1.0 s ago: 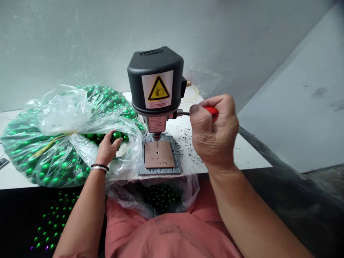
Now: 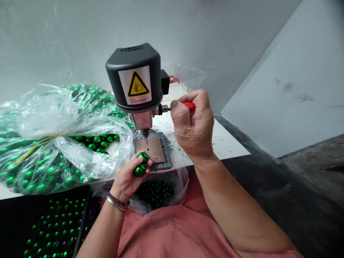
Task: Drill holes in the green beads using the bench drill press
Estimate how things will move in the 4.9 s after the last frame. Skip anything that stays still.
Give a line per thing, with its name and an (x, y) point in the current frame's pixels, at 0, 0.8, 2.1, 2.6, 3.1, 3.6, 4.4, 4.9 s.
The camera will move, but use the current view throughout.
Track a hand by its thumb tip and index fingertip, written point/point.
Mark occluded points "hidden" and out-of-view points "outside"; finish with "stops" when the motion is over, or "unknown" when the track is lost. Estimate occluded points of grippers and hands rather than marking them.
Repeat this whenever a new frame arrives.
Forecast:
drill press lever with red knob: (189, 108) (189, 109) (188, 123) (186, 130) (182, 138) (189, 106) (191, 109) (190, 110)
shiny green bead: (143, 158) (141, 148) (148, 147) (148, 147) (148, 148) (147, 157) (152, 180) hidden
shiny green bead: (140, 170) (136, 163) hidden hidden hidden hidden (138, 192) (141, 173)
left hand: (143, 157)/(144, 153) (145, 152)/(144, 146) (151, 151)/(149, 148) (150, 151)/(149, 149) (150, 151)/(149, 151) (149, 162)/(147, 151) (154, 189)/(152, 168) (138, 167)/(143, 165)
right hand: (174, 101)/(181, 107) (175, 101)/(178, 108) (175, 117)/(179, 120) (173, 125)/(177, 125) (172, 132)/(175, 132) (174, 99)/(180, 107) (174, 104)/(179, 107) (173, 104)/(179, 108)

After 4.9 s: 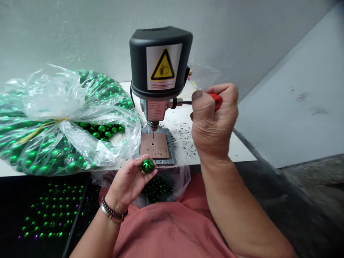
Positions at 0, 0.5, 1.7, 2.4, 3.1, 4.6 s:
drill press lever with red knob: (215, 101) (215, 101) (214, 104) (214, 108) (204, 125) (215, 98)
shiny green bead: (147, 166) (147, 151) (150, 141) (154, 141) (154, 142) (154, 176)
left hand: (144, 159)/(149, 158) (150, 151)/(146, 147) (153, 144)/(150, 136) (158, 145)/(156, 137) (157, 145)/(155, 137) (157, 187)/(158, 158)
right hand: (197, 93)/(202, 99) (199, 92)/(203, 99) (199, 94)/(201, 101) (197, 101)/(201, 106) (191, 119)/(194, 121) (197, 89)/(201, 97)

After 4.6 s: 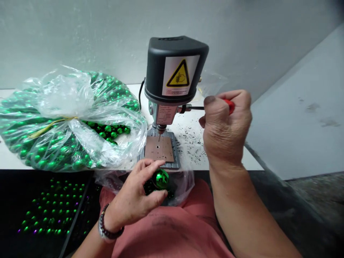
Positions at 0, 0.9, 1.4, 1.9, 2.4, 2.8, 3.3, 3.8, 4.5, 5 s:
drill press lever with red knob: (228, 107) (228, 109) (228, 109) (227, 111) (226, 111) (227, 112) (223, 121) (221, 123) (218, 127) (211, 135)
shiny green bead: hidden hidden (149, 145) (154, 146) (155, 144) (158, 145) stops
left hand: (162, 191)/(165, 162) (127, 136)/(127, 129) (148, 143)/(149, 138) (158, 149)/(156, 144) (158, 148)/(155, 142) (160, 150)/(159, 144) (161, 149)/(158, 147) stops
right hand: (210, 97)/(213, 105) (210, 99)/(212, 105) (211, 99)/(213, 106) (211, 101)/(214, 108) (211, 101)/(213, 108) (212, 102)/(213, 108) (207, 113)/(211, 118) (205, 114)/(210, 119) (202, 119)/(208, 123) (196, 129)/(202, 129)

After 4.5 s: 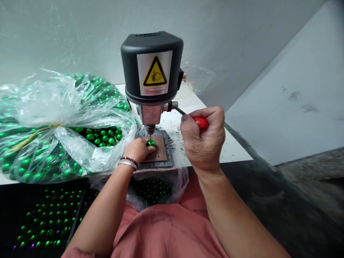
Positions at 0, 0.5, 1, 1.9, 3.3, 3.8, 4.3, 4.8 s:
drill press lever with red knob: (200, 124) (196, 132) (207, 102) (207, 107) (207, 111) (206, 113) (201, 125) (196, 133)
shiny green bead: hidden hidden hidden (144, 151) (148, 143) (152, 144) stops
left hand: (154, 149)/(151, 147) (154, 148)/(151, 147) (153, 151)/(150, 149) (147, 155)/(145, 145) (150, 147)/(149, 142) (154, 148)/(151, 141) stops
right hand: (185, 116)/(191, 120) (182, 127)/(187, 127) (190, 95)/(195, 103) (189, 97)/(194, 105) (190, 102)/(193, 108) (189, 107)/(194, 110) (186, 119)/(190, 120) (183, 128)/(187, 128)

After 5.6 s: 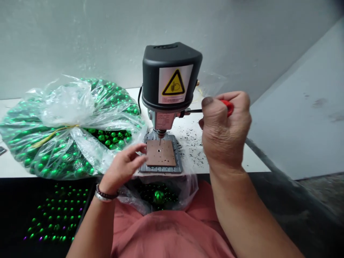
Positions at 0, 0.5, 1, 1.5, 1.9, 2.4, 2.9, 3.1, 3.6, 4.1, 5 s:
drill press lever with red knob: (227, 108) (226, 111) (224, 113) (223, 115) (222, 118) (222, 120) (221, 120) (221, 120) (220, 121) (222, 121) (227, 107)
shiny green bead: hidden hidden hidden hidden hidden hidden (119, 131) (143, 145) (144, 146) (147, 148) (155, 147)
shiny green bead: hidden hidden hidden hidden hidden hidden (123, 143) (139, 158) (142, 158) (141, 157) hidden
left hand: (144, 157)/(145, 146) (114, 128)/(111, 119) (135, 153)/(139, 146) (139, 133)/(141, 133) (129, 145)/(137, 140) (125, 139)/(124, 130) (126, 131)/(120, 126) (146, 147)/(145, 140) (150, 150)/(147, 143) (146, 148)/(146, 142) (160, 151)/(156, 144)
right hand: (207, 98)/(210, 106) (206, 102)/(209, 109) (205, 104)/(208, 109) (206, 107)/(207, 114) (205, 109)/(207, 115) (205, 111)/(206, 116) (203, 113)/(207, 116) (203, 113)/(207, 116) (204, 115)/(207, 117) (205, 114)/(207, 117) (213, 98)/(212, 107)

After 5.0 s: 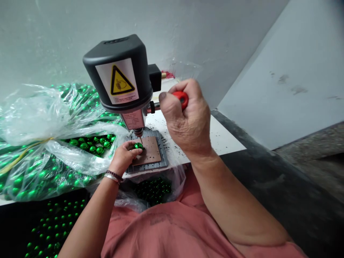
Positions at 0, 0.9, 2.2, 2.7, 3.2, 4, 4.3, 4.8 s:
drill press lever with red knob: (180, 100) (181, 107) (179, 99) (179, 97) (180, 101) (180, 104) (181, 105) (177, 128)
shiny green bead: hidden hidden hidden (131, 157) (137, 150) (144, 147) stops
left hand: (143, 149)/(139, 144) (146, 150)/(145, 143) (144, 152)/(142, 146) (133, 152)/(135, 149) (142, 152)/(138, 145) (147, 152)/(143, 142) stops
right hand: (164, 93)/(170, 101) (165, 100)/(173, 109) (164, 96)/(170, 104) (164, 90)/(169, 98) (162, 94)/(171, 100) (162, 98)/(171, 103) (163, 100)/(172, 105) (166, 122)/(171, 125)

